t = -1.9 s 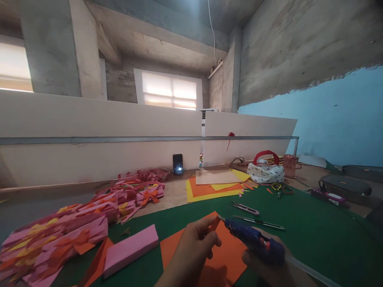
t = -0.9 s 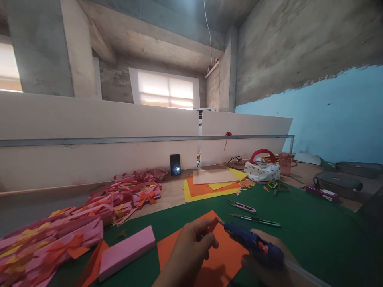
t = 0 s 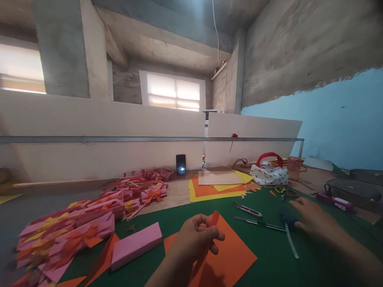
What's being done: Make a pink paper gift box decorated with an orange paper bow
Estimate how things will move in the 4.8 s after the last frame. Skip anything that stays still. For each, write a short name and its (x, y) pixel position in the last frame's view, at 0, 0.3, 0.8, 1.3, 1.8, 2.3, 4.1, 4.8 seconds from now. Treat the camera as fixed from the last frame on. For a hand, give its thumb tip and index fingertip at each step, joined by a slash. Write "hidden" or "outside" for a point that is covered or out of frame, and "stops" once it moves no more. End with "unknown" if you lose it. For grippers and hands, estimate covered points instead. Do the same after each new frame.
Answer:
blue hot glue gun: (295, 230) (306, 226) (290, 219) (257, 237) (256, 240) (258, 243) (299, 222) (298, 222)
orange paper strip: (204, 250) (203, 248) (209, 237) (216, 229) (216, 232) (217, 232) (216, 234) (203, 221)
left hand: (220, 229)/(211, 226) (218, 224)/(209, 226) (218, 229)/(221, 229) (221, 234)/(223, 226) (218, 240)/(225, 227) (219, 242)/(227, 229) (223, 235)/(218, 237) (187, 199)/(183, 200)

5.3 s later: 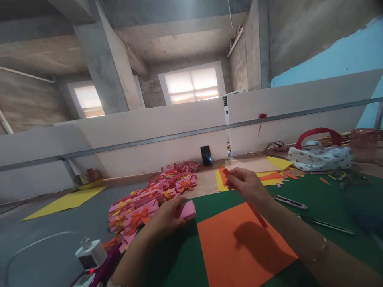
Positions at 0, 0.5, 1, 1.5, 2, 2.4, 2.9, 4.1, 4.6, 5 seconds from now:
orange paper strip: (253, 206) (252, 196) (252, 194) (252, 193) (250, 194) (250, 194) (252, 194) (252, 197) (252, 197) (245, 192)
pink paper box: (184, 213) (187, 216) (192, 222) (191, 222) (191, 221) (191, 221) (193, 223) (197, 231) (197, 231) (204, 227)
right hand: (226, 177)/(225, 179) (217, 198)/(212, 203) (217, 201)/(215, 206) (217, 202)/(218, 209) (218, 201)/(218, 209) (217, 202)/(216, 208) (217, 208)/(219, 215) (222, 216)/(222, 223) (218, 216)/(208, 206) (219, 211)/(204, 200)

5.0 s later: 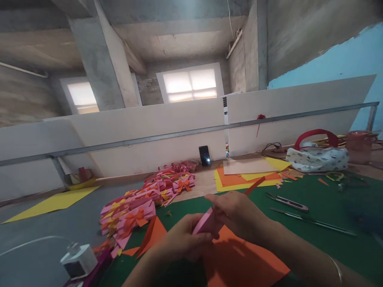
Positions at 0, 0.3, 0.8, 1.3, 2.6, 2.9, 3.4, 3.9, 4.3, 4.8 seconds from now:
orange paper strip: (248, 192) (217, 174) (233, 171) (245, 174) (219, 236) (205, 237) (203, 237) (201, 230) (205, 222) (207, 219)
pink paper box: (205, 228) (197, 215) (202, 219) (203, 220) (201, 222) (199, 222) (199, 224) (201, 221) (204, 220) (204, 216)
left hand: (216, 237)/(217, 230) (207, 211)/(208, 208) (213, 219)/(213, 212) (214, 221)/(215, 213) (215, 214)/(214, 212) (215, 214)/(215, 212) (208, 214)/(215, 213) (207, 234)/(214, 205) (208, 240)/(218, 209) (207, 232)/(212, 205)
right hand: (220, 211)/(205, 200) (216, 200)/(216, 201) (214, 200)/(212, 201) (211, 202)/(210, 204) (218, 200)/(207, 199) (217, 201)/(210, 201) (215, 205)/(211, 202) (214, 193)/(211, 202) (212, 199)/(213, 208) (216, 200)/(212, 203)

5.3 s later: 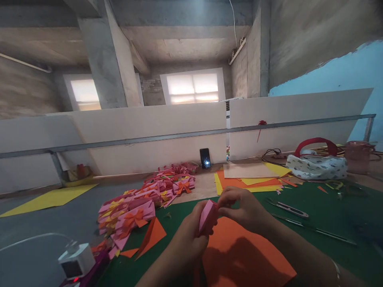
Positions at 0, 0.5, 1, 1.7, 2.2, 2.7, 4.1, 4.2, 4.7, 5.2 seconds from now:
orange paper strip: (211, 221) (211, 221) (209, 226) (208, 230) (201, 243) (199, 242) (206, 226) (209, 207) (219, 190) (219, 189)
pink paper box: (208, 219) (209, 220) (209, 223) (208, 221) (202, 215) (193, 209) (197, 211) (201, 210) (206, 219) (206, 220)
left hand: (202, 241)/(216, 207) (206, 245)/(219, 214) (212, 246)/(221, 211) (218, 229)/(220, 215) (209, 213)/(211, 208) (203, 204)/(205, 209) (196, 198)/(203, 211) (192, 196)/(201, 208) (216, 240)/(215, 220) (217, 239)/(217, 229)
right hand: (218, 212)/(219, 213) (221, 212)/(219, 216) (218, 207)/(214, 198) (217, 200)/(213, 195) (214, 211)/(209, 191) (199, 225)/(194, 222) (210, 218)/(199, 214) (214, 208)/(208, 205) (212, 208)/(210, 217) (211, 209)/(208, 215)

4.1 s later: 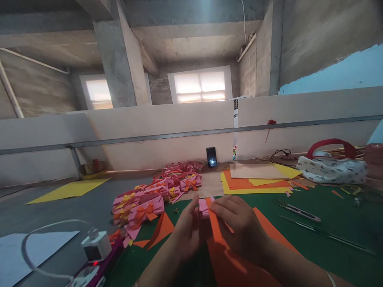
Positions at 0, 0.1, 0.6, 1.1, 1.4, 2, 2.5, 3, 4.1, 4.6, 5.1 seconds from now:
orange paper strip: (214, 223) (218, 205) (228, 188) (227, 188) (227, 189) (227, 208) (231, 217) (233, 213) (235, 203) stops
pink paper box: (206, 208) (209, 207) (214, 216) (215, 217) (214, 217) (212, 225) (213, 229) (217, 231) (223, 222) (223, 229) (223, 225)
left hand: (205, 196)/(211, 208) (201, 194)/(209, 206) (225, 237)/(223, 218) (225, 236)/(224, 227) (225, 235)/(223, 228) (219, 240)/(220, 232) (216, 245)/(220, 239) (225, 255)/(222, 244) (226, 236)/(225, 224) (219, 214)/(215, 199) (234, 241)/(233, 230)
right hand: (218, 216)/(208, 211) (223, 207)/(216, 203) (221, 206)/(219, 215) (221, 207)/(217, 212) (219, 207)/(219, 212) (221, 218)/(215, 219) (228, 219)/(218, 221) (227, 219)/(222, 224) (232, 213)/(228, 219) (237, 218)/(230, 223) (235, 220)/(231, 225)

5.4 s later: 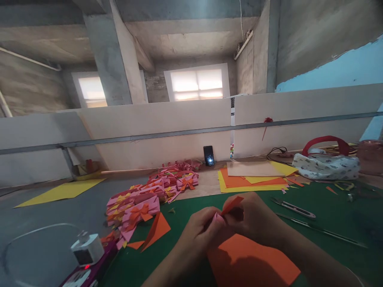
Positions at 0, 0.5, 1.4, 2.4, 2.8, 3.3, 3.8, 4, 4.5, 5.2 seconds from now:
orange paper strip: (232, 203) (229, 206) (210, 185) (209, 189) (214, 190) (216, 192) (219, 194) (221, 195) stops
pink paper box: (218, 225) (221, 221) (217, 228) (212, 234) (212, 239) (210, 239) (208, 243) (207, 244) stops
metal tweezers: (293, 220) (293, 220) (293, 220) (224, 202) (224, 180) (223, 181) (227, 217) stops
left hand: (224, 218)/(225, 230) (218, 215)/(222, 220) (213, 203)/(212, 204) (209, 207)/(209, 210) (212, 209)/(213, 211) (213, 208)/(213, 212) (214, 209)/(215, 213) (216, 210)/(216, 215) (220, 210)/(219, 216) (219, 211)/(219, 218)
right hand: (228, 217)/(226, 222) (228, 217)/(228, 223) (299, 210)/(293, 207) (228, 202)/(244, 213) (216, 197)/(219, 193) (218, 193)/(222, 194) (227, 206)/(229, 225) (227, 208)/(230, 227) (225, 209)/(239, 231) (226, 210)/(240, 232)

